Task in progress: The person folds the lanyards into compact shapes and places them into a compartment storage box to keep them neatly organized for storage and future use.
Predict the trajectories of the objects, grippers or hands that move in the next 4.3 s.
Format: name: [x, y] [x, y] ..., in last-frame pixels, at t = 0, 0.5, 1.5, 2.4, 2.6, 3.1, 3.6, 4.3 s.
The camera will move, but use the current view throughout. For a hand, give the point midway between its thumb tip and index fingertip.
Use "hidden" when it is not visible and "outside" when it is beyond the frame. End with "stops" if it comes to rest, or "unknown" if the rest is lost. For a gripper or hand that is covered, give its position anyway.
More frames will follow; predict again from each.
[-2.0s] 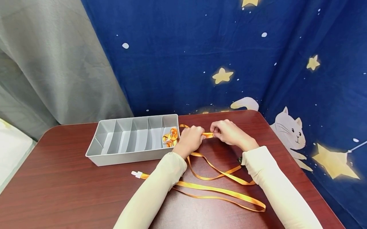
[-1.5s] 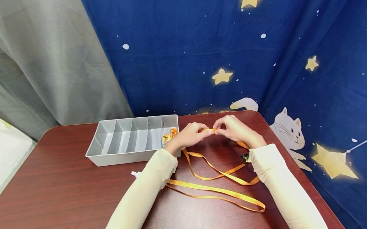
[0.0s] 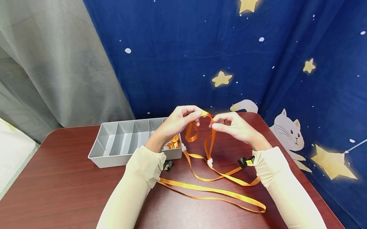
orange lanyard with white clip: [207, 117] [204, 116] [199, 112] [193, 107] [194, 105] [193, 106] [192, 112] [197, 116]
left hand: [199, 116] [196, 111] [190, 104] [183, 104] [182, 104] [181, 105] [184, 109] [192, 115]
right hand: [209, 128] [203, 130] [194, 125] [196, 126] [197, 121] [199, 119] [197, 124] [198, 119]

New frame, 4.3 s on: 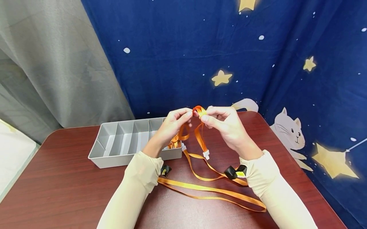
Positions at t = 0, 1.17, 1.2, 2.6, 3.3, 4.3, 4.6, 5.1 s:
orange lanyard with white clip: [197, 115] [197, 119] [197, 119] [200, 122] [196, 124] [189, 122] stops
left hand: [191, 115] [195, 120] [196, 120] [202, 129] [196, 127] [181, 110] [181, 108] [185, 107]
right hand: [198, 118] [197, 108] [197, 108] [198, 106] [197, 114] [198, 131] [194, 136] [188, 137]

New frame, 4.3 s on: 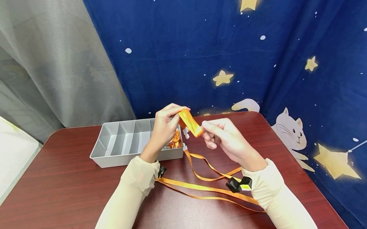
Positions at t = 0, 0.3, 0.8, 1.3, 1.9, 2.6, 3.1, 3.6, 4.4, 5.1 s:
left hand: [182, 110] [182, 108] [186, 107] [184, 101] [190, 106] [188, 106] [189, 108] [188, 108] [187, 108] [187, 115]
right hand: [199, 131] [195, 136] [189, 137] [190, 130] [184, 126] [182, 138] [180, 137] [181, 136] [186, 137] [192, 130]

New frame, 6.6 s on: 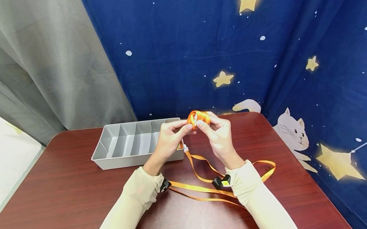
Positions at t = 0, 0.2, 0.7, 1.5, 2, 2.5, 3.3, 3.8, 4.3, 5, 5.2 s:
orange lanyard with white clip: [198, 118] [198, 119] [196, 119] [194, 118] [193, 118] [191, 119] [191, 121] [188, 120] [186, 122] [176, 123] [172, 122]
left hand: [190, 125] [191, 126] [191, 127] [190, 125] [190, 125] [188, 125] [189, 128] [186, 126] [184, 128] [174, 128] [170, 127]
right hand: [192, 118] [192, 119] [192, 120] [192, 122] [190, 123] [190, 126] [191, 127] [187, 126] [185, 129] [180, 131] [179, 134]

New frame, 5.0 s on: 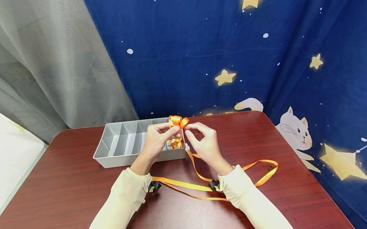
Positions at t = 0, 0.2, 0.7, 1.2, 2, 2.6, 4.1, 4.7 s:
orange lanyard with white clip: [178, 122] [173, 121] [164, 120] [159, 125] [160, 129] hidden hidden [160, 140]
left hand: [175, 127] [172, 126] [162, 124] [153, 129] [152, 134] [158, 137] [170, 134] [196, 155]
right hand: [181, 130] [180, 133] [174, 140] [173, 140] unknown

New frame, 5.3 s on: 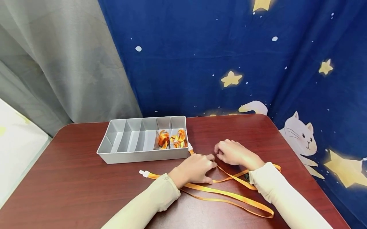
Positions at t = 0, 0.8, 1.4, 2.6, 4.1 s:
orange lanyard with white clip: [225, 175] [223, 173] [221, 172] [219, 169] [220, 149]
left hand: [211, 175] [210, 172] [211, 171] [212, 170] [211, 153]
right hand: [214, 156] [220, 168] [222, 178] [221, 173] [223, 151]

